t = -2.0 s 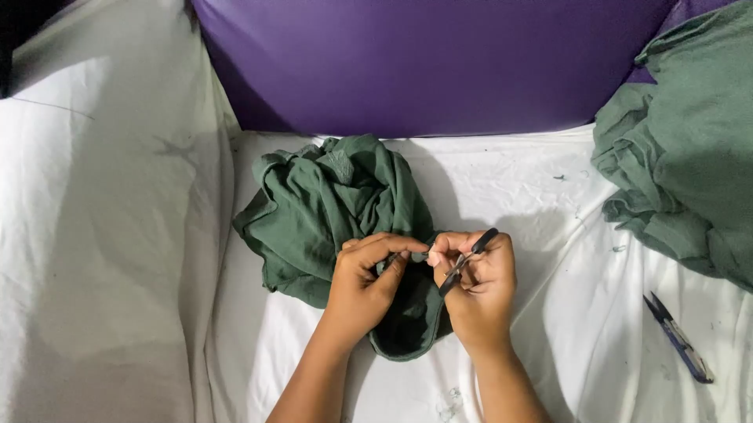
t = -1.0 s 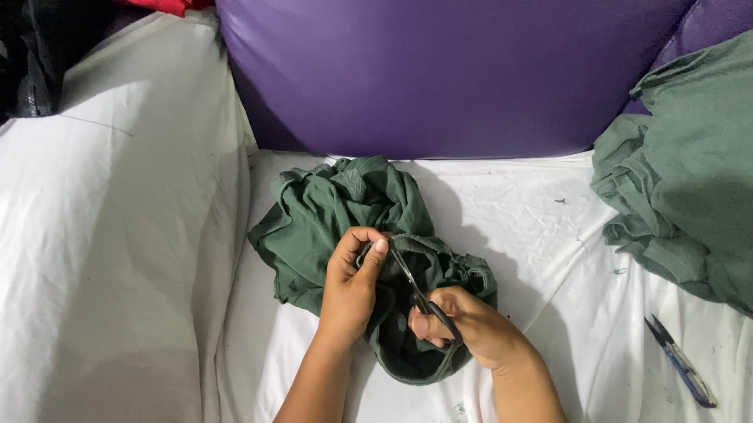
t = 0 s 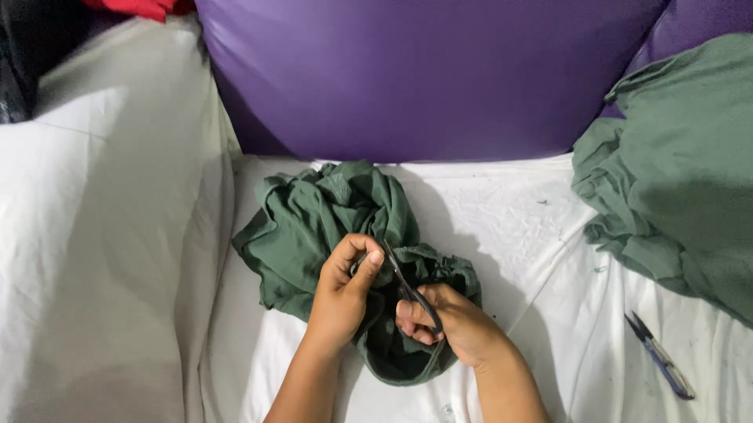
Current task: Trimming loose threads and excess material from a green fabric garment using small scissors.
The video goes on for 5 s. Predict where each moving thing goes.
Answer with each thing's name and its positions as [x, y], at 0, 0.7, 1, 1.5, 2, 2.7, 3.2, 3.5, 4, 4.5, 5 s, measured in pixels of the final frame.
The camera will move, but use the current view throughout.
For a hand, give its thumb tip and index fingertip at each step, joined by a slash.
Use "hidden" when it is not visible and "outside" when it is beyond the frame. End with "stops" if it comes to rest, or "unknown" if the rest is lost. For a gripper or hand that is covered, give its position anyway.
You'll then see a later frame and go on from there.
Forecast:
small black-handled scissors: [408, 289] [440, 293] [456, 276] [462, 272] [458, 271] [447, 279] [434, 292] [406, 302] [467, 289] [447, 269] [465, 266]
left hand: [378, 251]/[379, 259] [376, 250]/[377, 259] [384, 254]/[385, 259] [360, 251]/[355, 215] [406, 267]/[409, 267] [413, 276]/[410, 260] [409, 273]/[410, 272] [410, 280]/[412, 276] [411, 276]/[410, 275] [389, 259]/[399, 255] [368, 251]/[371, 244]
right hand: [397, 305]/[412, 328] [420, 314]/[437, 321] [418, 268]/[443, 268] [425, 270]/[449, 267] [423, 271]/[445, 268] [420, 275]/[441, 271] [421, 273]/[434, 278] [430, 273]/[424, 287] [446, 269]/[462, 274] [433, 267]/[452, 262] [438, 263]/[465, 263]

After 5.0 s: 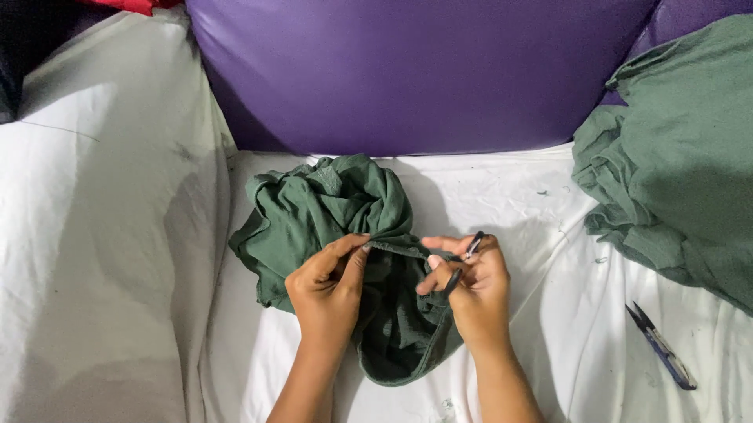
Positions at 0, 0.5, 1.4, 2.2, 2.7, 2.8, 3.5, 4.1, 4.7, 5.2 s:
small black-handled scissors: [462, 261] [487, 295] [461, 268] [449, 255] [483, 253] [484, 254] [502, 253] [433, 248] [458, 252] [516, 245]
left hand: [363, 247]/[367, 239] [353, 247]/[350, 240] [333, 238]/[339, 253] [327, 238]/[352, 234] [332, 242]/[351, 233] [329, 242]/[352, 226] [332, 240]/[347, 247] [337, 244]/[360, 240] [356, 250]/[370, 248] [353, 245]/[364, 251]
right hand: [435, 258]/[462, 258] [448, 273]/[469, 273] [434, 262]/[460, 262] [424, 262]/[449, 256] [454, 249]/[475, 248] [454, 249]/[476, 250] [475, 245]/[493, 250] [416, 253]/[440, 238] [430, 244]/[458, 243] [488, 234]/[511, 239]

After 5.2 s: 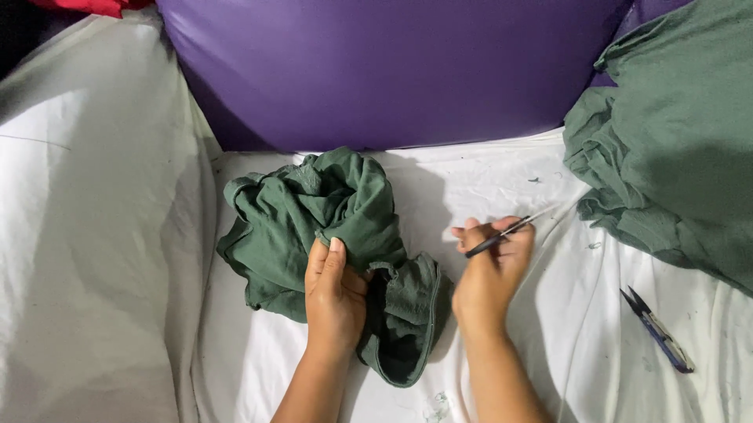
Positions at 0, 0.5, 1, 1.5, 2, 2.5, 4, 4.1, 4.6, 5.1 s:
small black-handled scissors: [502, 234] [415, 256] [478, 241] [438, 239] [425, 248] [426, 249] [467, 250] [440, 256] [437, 258] [436, 251]
left hand: [337, 242]/[348, 247] [354, 245]/[367, 252] [337, 239]/[343, 265] [355, 241]/[347, 241] [364, 251]/[356, 240] [384, 260]/[374, 243] [382, 255]/[377, 238] [375, 247]/[366, 232] [355, 257]/[342, 200] [336, 239]/[349, 246]
right hand: [474, 225]/[497, 228] [392, 246]/[417, 239] [440, 236]/[470, 227] [406, 255]/[443, 216] [407, 261]/[434, 241] [407, 258]/[442, 246] [436, 243]/[462, 242] [392, 260]/[441, 240] [402, 257]/[437, 243] [396, 264]/[431, 238]

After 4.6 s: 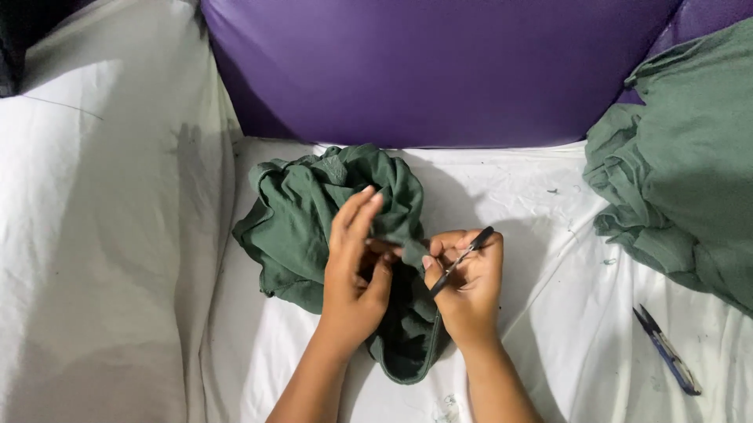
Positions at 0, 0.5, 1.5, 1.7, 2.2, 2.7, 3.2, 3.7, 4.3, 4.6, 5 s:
small black-handled scissors: [460, 261] [459, 254] [434, 254] [442, 251] [430, 258] [422, 263] [434, 253] [422, 262] [439, 252] [430, 258] [423, 263]
left hand: [379, 253]/[374, 194] [362, 232]/[373, 240] [404, 251]/[403, 255] [397, 249]/[399, 249] [386, 237]/[394, 236] [380, 237]/[389, 237] [379, 236]/[391, 234] [383, 245]/[389, 243] [387, 240]/[394, 238] [382, 238]/[395, 245] [361, 225]/[388, 237]
right hand: [424, 257]/[462, 246] [418, 263]/[455, 240] [411, 269]/[437, 246] [414, 269]/[437, 224] [423, 283]/[444, 264] [428, 290]/[437, 273] [430, 279]/[448, 270] [423, 290]/[444, 274] [425, 269]/[449, 261] [415, 263]/[438, 250] [408, 276]/[441, 253]

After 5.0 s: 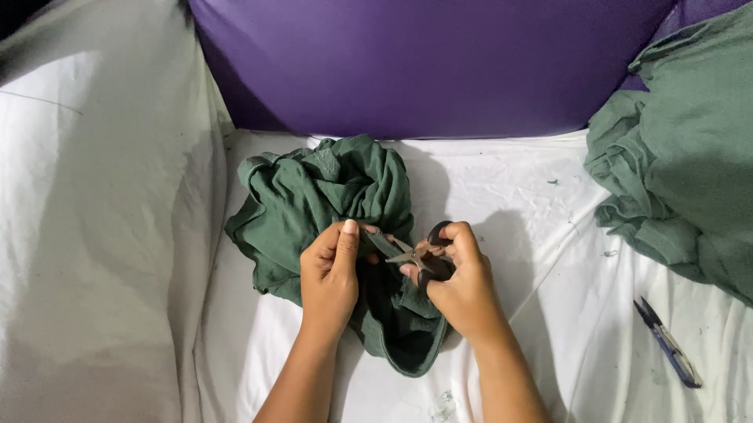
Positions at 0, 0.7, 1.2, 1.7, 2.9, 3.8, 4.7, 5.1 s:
crumpled green garment: [338, 231] [344, 233] [348, 232] stops
small black-handled scissors: [420, 256] [478, 242] [498, 233] [505, 237] [519, 244] [458, 253] [479, 250] [501, 239]
left hand: [355, 219]/[382, 231] [360, 245]/[361, 268] [426, 274]/[418, 255] [421, 270]/[414, 262] [385, 242]/[386, 245] [349, 234]/[350, 218] [386, 251]/[381, 253] [388, 249]/[398, 239]
right hand: [405, 270]/[438, 246] [440, 249]/[468, 232] [451, 242]/[479, 231] [461, 237]/[490, 233] [488, 231]/[509, 236] [438, 266]/[465, 245] [445, 256]/[470, 240] [473, 237]/[495, 235]

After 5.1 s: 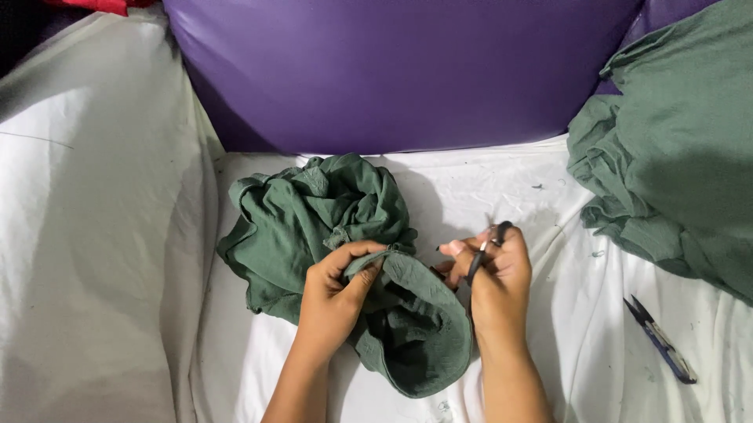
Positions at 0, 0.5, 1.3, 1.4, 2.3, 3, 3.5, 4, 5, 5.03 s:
small black-handled scissors: [485, 247] [458, 262] [467, 267] [444, 272] [506, 244] [441, 245] [426, 249] [426, 268] [488, 235] [489, 235]
left hand: [376, 263]/[385, 252] [393, 279]/[401, 274] [367, 256]/[373, 259] [369, 259]/[375, 261] [363, 261]/[369, 269] [356, 258]/[366, 254] [356, 243]/[365, 253] [344, 244]/[364, 258] [370, 254]/[358, 241] [367, 254]/[356, 243]
right hand: [457, 246]/[478, 243] [420, 263]/[445, 254] [422, 286]/[444, 243] [405, 288]/[429, 262] [466, 247]/[492, 237] [423, 265]/[453, 237] [418, 268]/[451, 240] [398, 298]/[426, 260] [454, 252]/[470, 245] [455, 251]/[470, 245]

